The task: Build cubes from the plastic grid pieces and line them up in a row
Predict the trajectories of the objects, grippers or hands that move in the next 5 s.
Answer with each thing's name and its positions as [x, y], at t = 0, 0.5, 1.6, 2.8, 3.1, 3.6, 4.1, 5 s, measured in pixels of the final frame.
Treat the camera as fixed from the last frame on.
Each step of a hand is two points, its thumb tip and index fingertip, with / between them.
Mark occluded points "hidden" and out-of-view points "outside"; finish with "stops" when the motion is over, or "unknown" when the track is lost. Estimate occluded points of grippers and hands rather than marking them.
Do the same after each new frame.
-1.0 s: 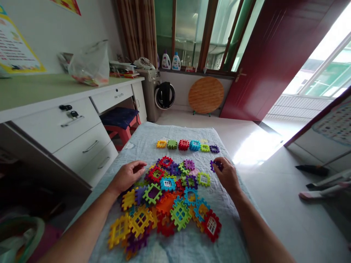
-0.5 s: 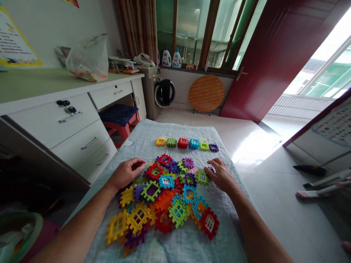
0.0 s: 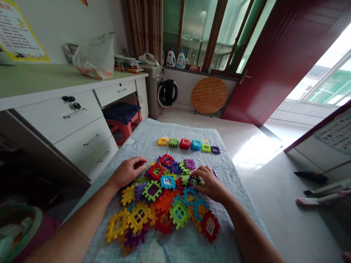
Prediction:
dark purple window grid piece: [214, 174] [214, 174] [214, 175] [219, 150] [216, 148] [215, 148] [216, 149] hidden
dark purple open grid piece: [196, 180] [207, 176] [213, 174] [219, 149] [216, 147] stops
right hand: [196, 186]/[192, 178] [201, 178]/[203, 176] [215, 180]/[208, 167] [220, 155]/[217, 146] [218, 151]/[215, 144] [217, 154]/[213, 146] [217, 152]/[216, 141] [198, 169]/[193, 165]

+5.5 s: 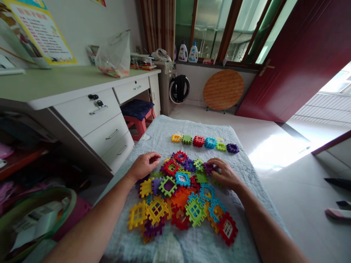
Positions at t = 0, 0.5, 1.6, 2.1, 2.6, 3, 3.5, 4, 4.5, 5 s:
blue grid piece with white window: [183, 179] [183, 179] [201, 171] stops
dark purple solid grid piece: [141, 180] [141, 180] [141, 180] [141, 180] [149, 165] [150, 170] [150, 172] [158, 165] [157, 162] [157, 162]
left hand: [160, 161]/[162, 159] [153, 159]/[154, 156] [152, 162]/[154, 160] [150, 172]/[153, 167] [157, 168]/[158, 165] [148, 175]/[154, 163] [148, 177]/[157, 167] [167, 169]/[167, 162] [172, 173]/[178, 169] [169, 174]/[177, 162]
right hand: [214, 173]/[207, 166] [208, 168]/[207, 163] [205, 167]/[201, 164] [203, 168]/[201, 163] [203, 168]/[200, 165] [204, 169]/[201, 166] [206, 167]/[203, 165] [206, 167]/[203, 165] [206, 168]/[203, 165] [179, 197]/[173, 184]

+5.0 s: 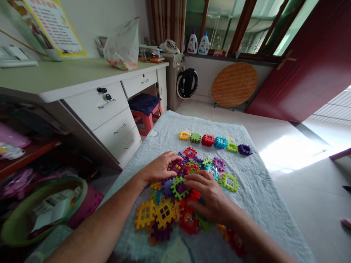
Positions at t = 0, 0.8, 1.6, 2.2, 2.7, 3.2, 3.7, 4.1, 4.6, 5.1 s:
magenta-purple solid grid piece: hidden hidden [203, 171] [202, 170] [186, 149] [166, 143] [166, 144] [172, 134] stops
left hand: [177, 174]/[185, 161] [175, 160]/[178, 156] [182, 159]/[184, 153] [201, 168]/[203, 162] [187, 149]/[188, 143] [164, 142]/[165, 138] [163, 147]/[170, 144] [170, 139]/[176, 134] stops
right hand: [189, 201]/[182, 186] [192, 200]/[187, 186] [205, 177]/[205, 171] [210, 172]/[213, 172] [213, 170]/[214, 168] stops

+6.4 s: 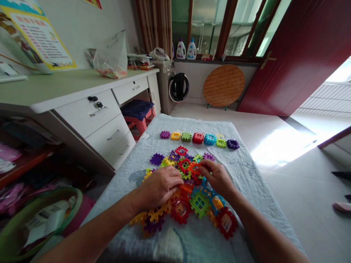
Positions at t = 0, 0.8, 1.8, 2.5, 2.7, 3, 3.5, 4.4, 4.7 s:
orange solid grid piece: [185, 188] [194, 174] [183, 164] [156, 133] stops
orange window grid piece: [194, 167] [195, 174] hidden hidden hidden hidden hidden hidden hidden
left hand: [178, 187]/[183, 189] [190, 171]/[195, 170] [179, 170]/[188, 158] [152, 138]/[157, 132] [152, 138]/[157, 132] [151, 137]/[157, 134] [151, 137]/[158, 133] [152, 138]/[158, 125] [152, 140]/[149, 122]
right hand: [199, 168]/[197, 169] [195, 174]/[195, 176] [202, 170]/[200, 159] [201, 168]/[199, 161] [202, 168]/[199, 162] [201, 169]/[199, 162] [201, 169]/[199, 163] [202, 168]/[200, 163] [203, 167]/[202, 161]

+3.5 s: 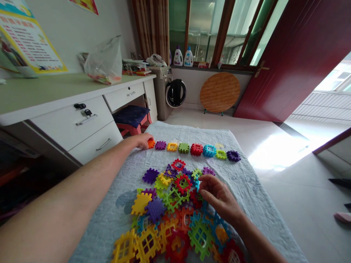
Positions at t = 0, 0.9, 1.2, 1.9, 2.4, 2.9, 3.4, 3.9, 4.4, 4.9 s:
blue grid piece with white window: [197, 185] [197, 185] [197, 185] [197, 185] [197, 185] [197, 185] [202, 186] [203, 185] [222, 177] [224, 180]
left hand: [145, 148]/[152, 143] [146, 148]/[154, 134] [146, 152]/[143, 132] [145, 167]/[144, 159] [145, 168]/[146, 163] [144, 167]/[145, 163] [144, 167]/[146, 164] stops
right hand: [201, 191]/[199, 182] [203, 189]/[200, 181] [204, 188]/[202, 179] [208, 184]/[206, 176] [222, 175]/[219, 170] [215, 180]/[214, 177] [203, 193]/[202, 179] [203, 191]/[203, 179] [223, 172]/[222, 170] [214, 216]/[213, 200]

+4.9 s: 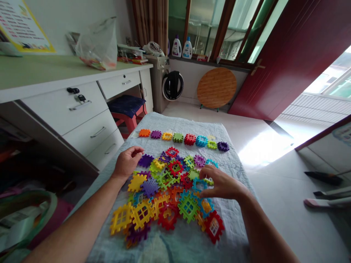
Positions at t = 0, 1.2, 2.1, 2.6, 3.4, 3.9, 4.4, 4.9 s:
blue grid piece with white window: [212, 164] [213, 166] [213, 164] [212, 165] [213, 165] [213, 149] [203, 140] [201, 140]
blue grid piece with round hole: [200, 186] [212, 164] [213, 163] [212, 164] [213, 164] [213, 148] [203, 138] [201, 138]
right hand: [201, 193]/[202, 180] [209, 169]/[210, 160] [209, 167]/[210, 158] [210, 167]/[209, 159] [214, 170]/[210, 158] [212, 154]/[209, 143] [204, 143]/[201, 135] [201, 143]/[199, 135]

